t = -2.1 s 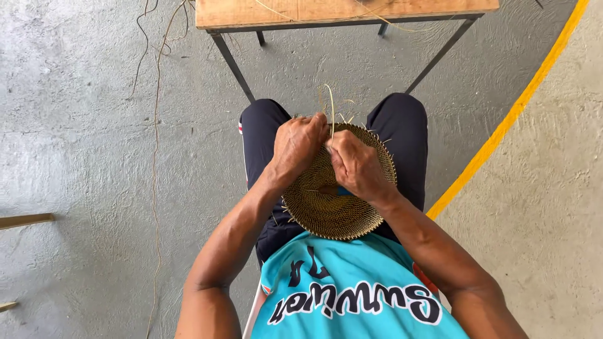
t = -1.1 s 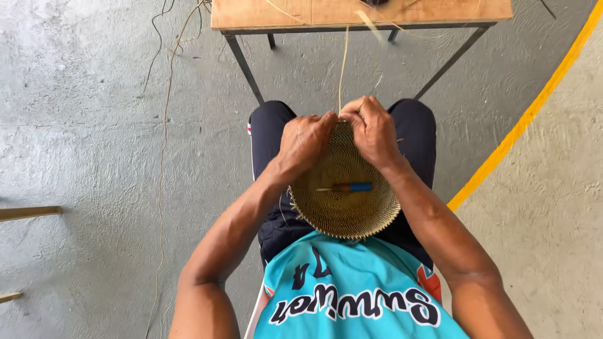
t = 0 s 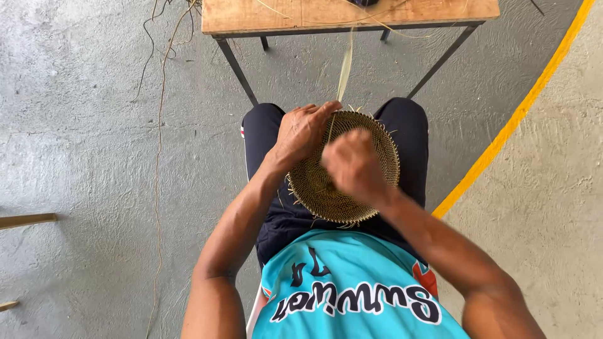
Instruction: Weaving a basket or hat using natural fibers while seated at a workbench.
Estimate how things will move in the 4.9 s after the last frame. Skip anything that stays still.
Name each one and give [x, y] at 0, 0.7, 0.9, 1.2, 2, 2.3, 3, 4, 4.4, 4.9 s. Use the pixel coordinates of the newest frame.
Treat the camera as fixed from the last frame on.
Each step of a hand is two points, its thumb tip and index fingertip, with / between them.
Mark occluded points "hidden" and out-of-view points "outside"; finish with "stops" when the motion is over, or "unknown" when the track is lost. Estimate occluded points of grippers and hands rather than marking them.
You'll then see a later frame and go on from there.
round woven basket: [341, 169] [339, 179] [343, 180] [344, 182] [344, 183] [345, 182] [344, 177] [345, 179] [345, 177] [347, 167]
pale weaving fiber strand: [344, 77] [354, 105] [353, 126] [357, 128] [359, 125] [359, 127] [370, 110] [379, 97] [358, 95] [325, 171]
left hand: [328, 117]/[336, 104] [332, 136]/[345, 110] [330, 137]/[322, 121] [332, 139]/[322, 128] [343, 136]/[329, 130] [334, 137]/[324, 131] [332, 131]/[337, 119] [339, 137]/[353, 121] [333, 134]/[350, 113] [340, 128]/[347, 109]
right hand: [326, 159]/[329, 155] [349, 128]/[356, 121] [352, 132]/[360, 127] [352, 135]/[362, 130] [352, 135]/[361, 131] [355, 132]/[365, 129] [359, 132]/[366, 118] [359, 119]/[361, 116] [353, 105]/[357, 100] [302, 202]/[299, 198]

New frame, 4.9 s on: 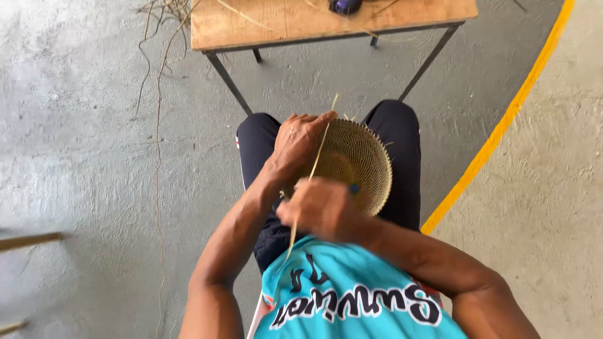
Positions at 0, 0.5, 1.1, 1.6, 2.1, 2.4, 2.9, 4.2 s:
round woven basket: [337, 169] [337, 174] [332, 177] [335, 185] stops
pale weaving fiber strand: [312, 175] [295, 191] [334, 177] [358, 169] [368, 173] [302, 165] [343, 158] [354, 150]
left hand: [327, 132]/[334, 112] [321, 127]/[330, 117] [311, 125]/[325, 118] [315, 135]/[325, 119] [315, 139]/[322, 118] [314, 136]/[322, 118] [315, 137]/[320, 123] [315, 135]/[322, 123]
right hand: [291, 207]/[287, 203] [249, 267]/[242, 264] [434, 57]/[436, 56] [344, 105]/[342, 102] [344, 100]/[346, 101] [336, 115]/[334, 116] [332, 119]/[333, 117] [333, 120]/[333, 123]

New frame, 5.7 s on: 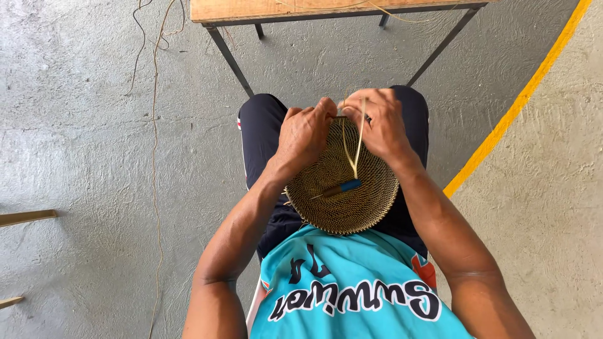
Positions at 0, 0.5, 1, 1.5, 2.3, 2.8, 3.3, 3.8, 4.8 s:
round woven basket: [342, 175] [344, 173] [341, 170] [341, 168] [345, 154] [341, 173] stops
pale weaving fiber strand: [360, 138] [347, 49] [335, 59] [344, 74] [346, 156] [301, 137] [352, 144] [339, 135] [348, 140]
left hand: [331, 116]/[331, 111] [326, 122]/[337, 110] [334, 113]/[346, 102] [330, 110]/[340, 98] [325, 118]/[336, 106] [329, 109]/[339, 102] [329, 112]/[332, 101] [330, 114]/[331, 106] [343, 124]/[330, 118]
right hand: [344, 113]/[344, 105] [346, 102]/[349, 99] [343, 122]/[349, 116] [332, 154]/[340, 141] [328, 249]/[305, 249] [360, 89]/[361, 84] [355, 91]/[358, 88] [344, 107]/[343, 108] [363, 122]/[366, 117]

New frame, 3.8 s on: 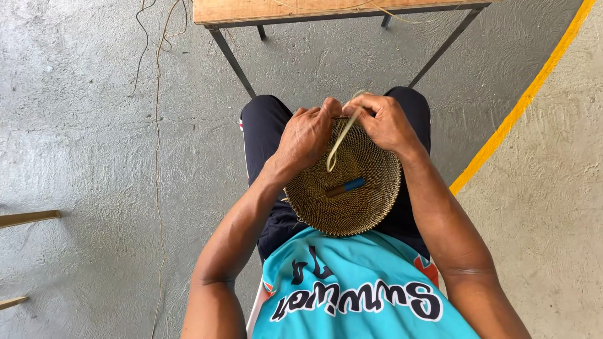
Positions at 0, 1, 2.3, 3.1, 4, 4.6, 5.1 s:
round woven basket: [342, 177] [341, 175] [339, 175] [341, 174] [346, 163] [332, 158] [335, 148]
pale weaving fiber strand: [341, 137] [349, 142] [359, 105] [346, 68] [302, 202] [309, 73] [305, 63]
blue-handled awl: [344, 187] [344, 187] [344, 187] [344, 187] [344, 187] [333, 175] [331, 166]
left hand: [332, 117]/[333, 109] [345, 127]/[331, 120] [343, 126]/[344, 114] [340, 119]/[352, 104] [330, 109]/[335, 104] [335, 98]/[341, 92] [287, 159]/[284, 129]
right hand: [346, 109]/[345, 111] [365, 125]/[367, 120] [350, 130]/[357, 124] [351, 123]/[353, 117] outside/[243, 338] [369, 138]/[376, 126] [384, 141]/[385, 130]

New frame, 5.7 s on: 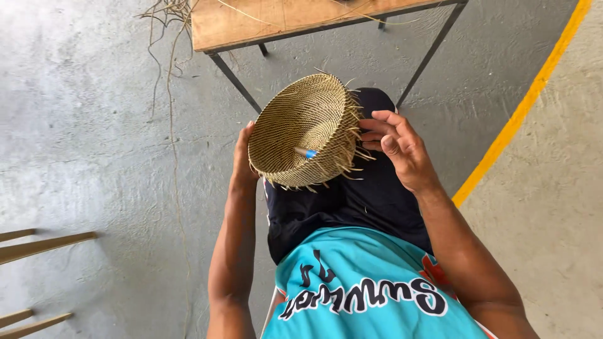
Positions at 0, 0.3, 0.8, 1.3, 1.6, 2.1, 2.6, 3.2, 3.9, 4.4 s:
round woven basket: [304, 131] [301, 134] [308, 147] [307, 139] [299, 137] [297, 143] [318, 134] [316, 95] [333, 86] [357, 97]
pale weaving fiber strand: [296, 81] [304, 89] [316, 102] [310, 84] [303, 81] [331, 51] [349, 37] [331, 10] outside outside
blue-handled awl: [304, 152] [307, 145] [311, 134] [315, 124] [309, 137] [297, 156] [317, 148] hidden hidden hidden
left hand: [249, 126]/[266, 120] [253, 112]/[266, 116] [268, 100]/[281, 100] [248, 104]/[273, 106] [237, 110]/[265, 102] [244, 117]/[263, 103] [216, 121]/[232, 99] [258, 134]/[262, 107] [276, 138]/[272, 106] [308, 149]/[301, 125]
right hand: [386, 140]/[375, 113] [374, 153]/[367, 122] [353, 184]/[353, 151] [355, 166]/[359, 150] [348, 172]/[348, 156] [374, 134]/[377, 119] [359, 130]/[359, 115] [370, 83]/[364, 81] [370, 67]/[362, 63] [367, 63]/[363, 58]

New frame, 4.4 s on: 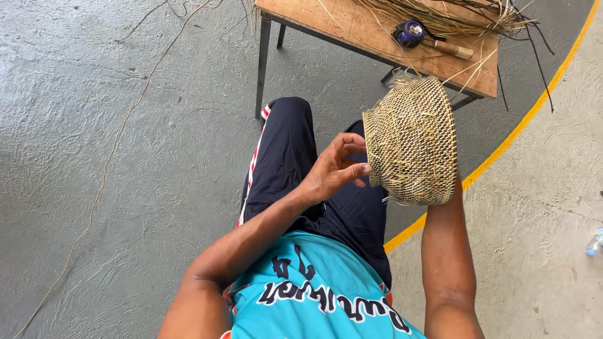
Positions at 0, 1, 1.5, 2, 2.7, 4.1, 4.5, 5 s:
round woven basket: [412, 141] [387, 92] [380, 80] [370, 85] [364, 100] [371, 100] [373, 101] [370, 117]
pale weaving fiber strand: [471, 68] [430, 56] [436, 64] [450, 91] hidden hidden hidden [441, 94]
left hand: [367, 167]/[365, 142] [338, 106]/[338, 87] [315, 74]/[327, 66] [301, 76]/[316, 74] [297, 89]/[316, 88] [302, 90]/[321, 90] [304, 92]/[324, 91] [307, 107]/[325, 109]
right hand: [420, 118]/[412, 111] [440, 117]/[437, 105] [447, 130]/[440, 116] [428, 131]/[420, 111] [395, 151]/[398, 125] [399, 139]/[407, 112] [401, 137]/[406, 110] [394, 146]/[396, 121]

